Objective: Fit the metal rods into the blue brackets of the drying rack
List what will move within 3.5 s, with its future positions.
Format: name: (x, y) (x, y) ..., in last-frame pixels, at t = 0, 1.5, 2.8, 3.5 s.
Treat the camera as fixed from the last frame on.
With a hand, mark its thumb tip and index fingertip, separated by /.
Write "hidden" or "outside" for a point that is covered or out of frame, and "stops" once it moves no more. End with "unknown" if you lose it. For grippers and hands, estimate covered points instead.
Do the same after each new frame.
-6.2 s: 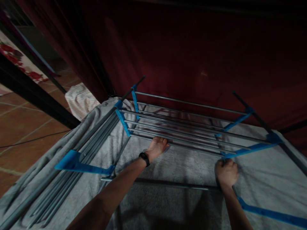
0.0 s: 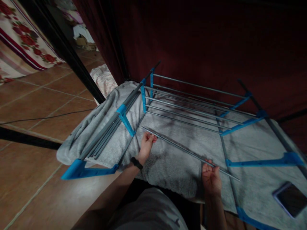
left hand: (155, 133)/(152, 135) (161, 145)/(164, 144) stops
right hand: (217, 165)/(212, 164) (213, 163)/(210, 164) (213, 163)/(210, 164) (200, 170)/(202, 168)

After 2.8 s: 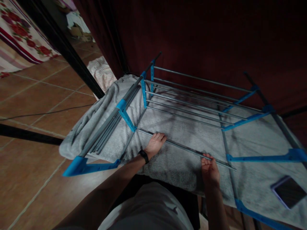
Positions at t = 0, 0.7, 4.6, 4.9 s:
right hand: (213, 158)/(210, 158) (201, 164)/(202, 163) unknown

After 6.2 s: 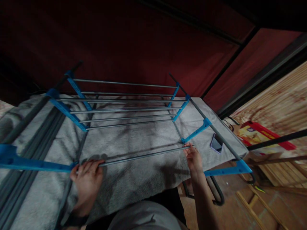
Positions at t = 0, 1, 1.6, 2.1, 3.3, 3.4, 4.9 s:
left hand: (99, 165)/(103, 162) (93, 163)/(88, 165) (112, 161)/(109, 163) (122, 160)/(120, 159) (116, 158)/(114, 160) (116, 159)/(114, 162) (112, 152)/(112, 157)
right hand: (189, 145)/(191, 146) (191, 148)/(194, 147) (185, 147)/(187, 150) (178, 148)/(179, 150) (178, 149)/(179, 150) (179, 150)/(179, 150) unknown

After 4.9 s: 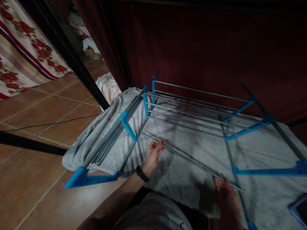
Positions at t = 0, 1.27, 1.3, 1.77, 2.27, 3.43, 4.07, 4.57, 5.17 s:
gray metal rod: (186, 158) (185, 155) (185, 155) (186, 153) (175, 138) (211, 131) (175, 156) (173, 157) (176, 156)
left hand: (163, 141)/(160, 144) (156, 131)/(158, 135) (156, 131)/(158, 135) (165, 133)/(164, 136) (182, 138)/(180, 138) (185, 150)/(184, 150) (175, 157)/(177, 157) (171, 158)/(173, 159) (168, 157)/(169, 157)

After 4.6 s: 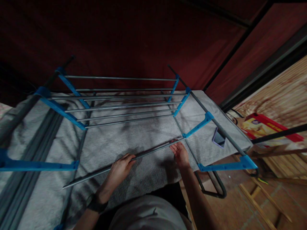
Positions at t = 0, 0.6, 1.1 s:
gray metal rod: (134, 158) (137, 155) (140, 153)
left hand: (133, 160)/(136, 159) (130, 160)/(132, 159) (122, 160)/(125, 160)
right hand: (177, 142)/(177, 143) (180, 140)/(182, 145) (184, 140)/(183, 143)

